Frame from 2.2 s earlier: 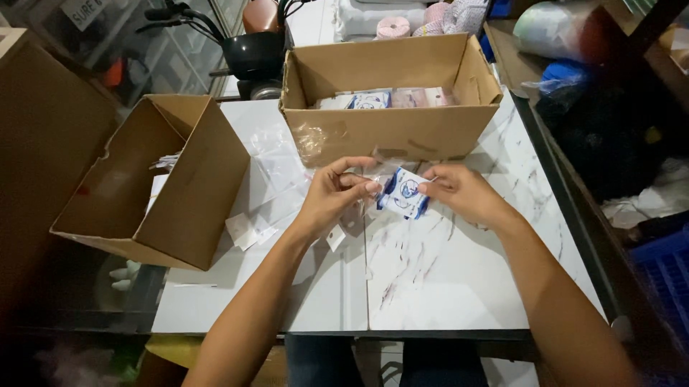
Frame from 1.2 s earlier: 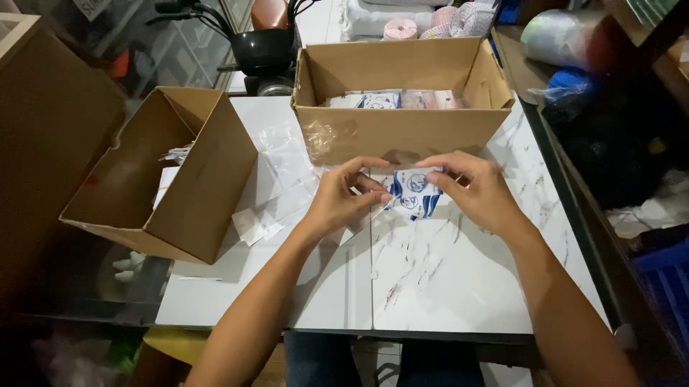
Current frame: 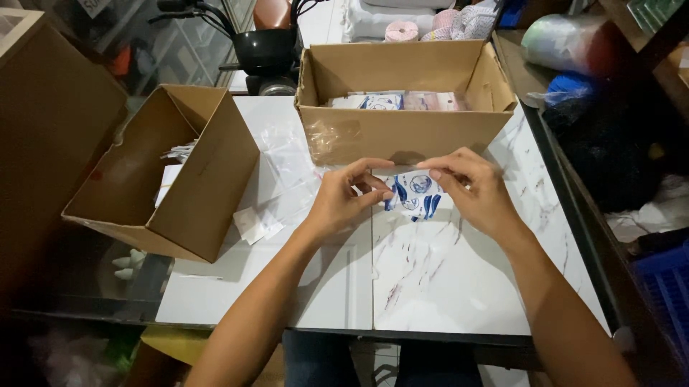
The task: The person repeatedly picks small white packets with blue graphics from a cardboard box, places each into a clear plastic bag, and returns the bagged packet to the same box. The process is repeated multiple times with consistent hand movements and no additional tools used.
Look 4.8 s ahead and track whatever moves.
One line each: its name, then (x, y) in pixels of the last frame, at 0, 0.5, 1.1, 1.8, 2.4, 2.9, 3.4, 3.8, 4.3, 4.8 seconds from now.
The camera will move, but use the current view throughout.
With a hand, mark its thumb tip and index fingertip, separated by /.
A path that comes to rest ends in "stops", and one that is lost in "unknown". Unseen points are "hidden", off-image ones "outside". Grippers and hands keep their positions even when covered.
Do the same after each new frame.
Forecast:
white packet with blue logo: (416, 184) (408, 191) (400, 196) (398, 199) (382, 216) (395, 196) (393, 196) (426, 63) hidden hidden
clear plastic bag with white header: (385, 193) (391, 193) (391, 197) (390, 204) (380, 217) (393, 198) (391, 197) (422, 65) hidden hidden
left hand: (391, 196)/(393, 166) (391, 196)/(394, 167) (400, 210)/(405, 178) (390, 183)/(405, 224) (394, 183)/(405, 232) (395, 201)/(403, 186) (392, 201)/(401, 174) (312, 138)/(320, 141) (242, 123)/(250, 146) (260, 126)/(268, 146)
right hand: (434, 170)/(423, 165) (427, 178)/(424, 165) (412, 187)/(409, 180) (418, 179)/(420, 177) (415, 183)/(419, 190) (418, 184)/(433, 143) (415, 183)/(431, 142) (459, 53)/(480, 18) (376, 123)/(364, 96) (323, 207)/(308, 195)

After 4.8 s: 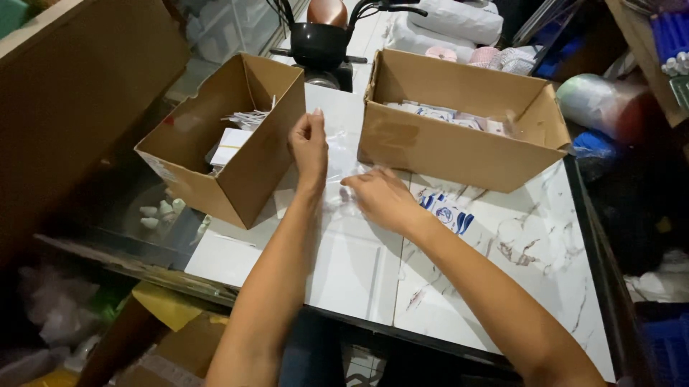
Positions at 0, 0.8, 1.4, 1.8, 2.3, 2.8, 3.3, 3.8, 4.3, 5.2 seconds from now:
white packet with blue logo: (445, 214) (445, 214) (445, 214) (454, 208) (449, 221) (508, 165) (500, 164) (497, 157) (492, 164) (477, 179)
clear plastic bag with white header: (338, 196) (358, 184) (419, 191) (431, 176) (438, 192) (446, 197) (439, 195) (434, 188) (431, 190) (426, 191)
left hand: (319, 109)/(322, 131) (372, 162)/(379, 163) (437, 173)/(446, 168) (433, 180)/(430, 184) (436, 194)/(439, 176) (441, 197)/(440, 170) (444, 193)/(442, 175) (438, 190)/(438, 167) (437, 187)/(437, 159) (434, 188)/(435, 158)
right hand: (358, 199)/(346, 185) (378, 172)/(387, 168) (453, 176)/(454, 180) (449, 217)/(452, 200) (450, 221)/(447, 209) (510, 175)/(518, 166) (517, 172)/(509, 170) (506, 175)/(526, 154) (504, 177)/(522, 152) (505, 180)/(493, 186)

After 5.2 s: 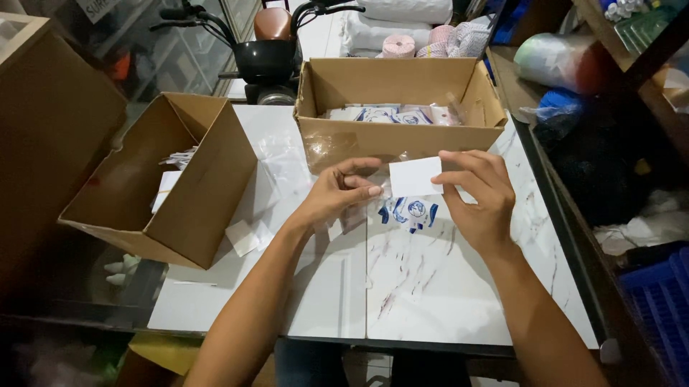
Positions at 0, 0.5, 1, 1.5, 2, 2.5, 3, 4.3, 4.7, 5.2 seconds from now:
white packet with blue logo: (416, 177) (408, 183) (397, 191) (396, 192) (400, 194) (399, 220) (396, 229) (386, 216) (380, 210) (385, 218)
clear plastic bag with white header: (368, 200) (367, 198) (370, 201) (378, 200) (384, 200) (390, 236) (385, 238) (374, 228) (369, 223) (374, 230)
left hand: (381, 193)/(380, 161) (380, 191)/(378, 161) (381, 196)/(380, 165) (395, 198)/(393, 166) (391, 203)/(392, 175) (394, 206)/(414, 212) (392, 185)/(406, 203) (388, 186)/(421, 219) (383, 177)/(401, 221) (386, 181)/(404, 229)
right hand: (445, 171)/(432, 181) (438, 178)/(426, 185) (425, 185)/(415, 190) (415, 197)/(422, 159) (430, 178)/(428, 158) (407, 194)/(401, 194) (407, 196)/(407, 191) (491, 321)/(477, 318) (634, 363)/(636, 350) (444, 250)/(454, 196)

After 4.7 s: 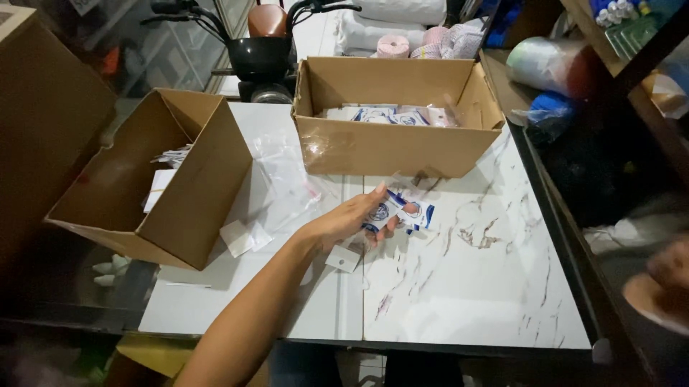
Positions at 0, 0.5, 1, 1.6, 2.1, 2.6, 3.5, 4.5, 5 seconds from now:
white packet with blue logo: (381, 213) (386, 221) (378, 204) (376, 216) (369, 213) (370, 210) (374, 208) (483, 15) hidden
clear plastic bag with white header: (370, 226) (375, 233) (369, 216) (368, 224) (365, 218) (366, 214) (370, 211) (478, 13) hidden
left hand: (385, 180)/(403, 224) (389, 184)/(406, 231) (378, 168)/(393, 213) (380, 177)/(395, 215) (379, 171)/(396, 211) (377, 167)/(393, 218) (384, 177)/(395, 208) (363, 173)/(357, 191) (446, 302)/(423, 286)
right hand: (624, 363)/(627, 350) (445, 253)/(455, 200) (392, 187)/(398, 183) (389, 191)/(395, 189) (391, 190)/(397, 188) (399, 183)/(400, 181) (404, 174)/(394, 185) (499, 49)/(532, 16) (343, 164)/(333, 162)

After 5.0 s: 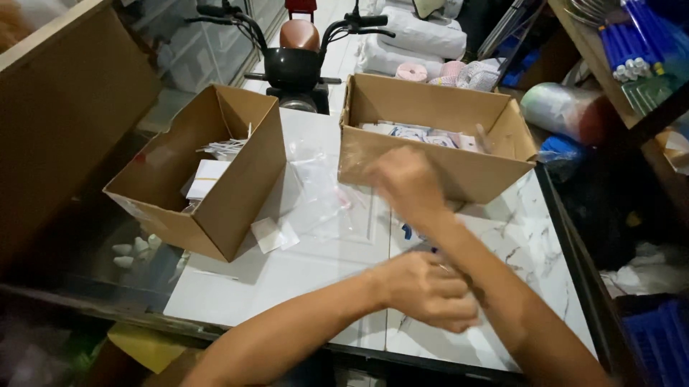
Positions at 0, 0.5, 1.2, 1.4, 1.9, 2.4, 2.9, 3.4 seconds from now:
white packet with blue logo: (439, 229) (439, 229) (439, 229) (439, 229) (434, 231) (491, 171) (478, 177) (455, 190)
clear plastic bag with white header: (312, 215) (316, 215) (407, 189) (417, 198) (418, 194) (418, 204) (426, 205) (416, 201)
left hand: (479, 322)/(454, 303) (481, 326)/(458, 311) (432, 200)/(420, 164) (424, 200)/(422, 175) (420, 193)/(419, 169) (423, 198)/(418, 175) (429, 207)/(428, 184) (428, 203)/(425, 172)
right hand: (379, 177)/(371, 174) (331, 202)/(329, 208) (401, 183)/(396, 179) (428, 207)/(427, 186) (439, 240)/(441, 218) (487, 182)/(505, 166) (494, 177)/(501, 177) (471, 185)/(484, 180)

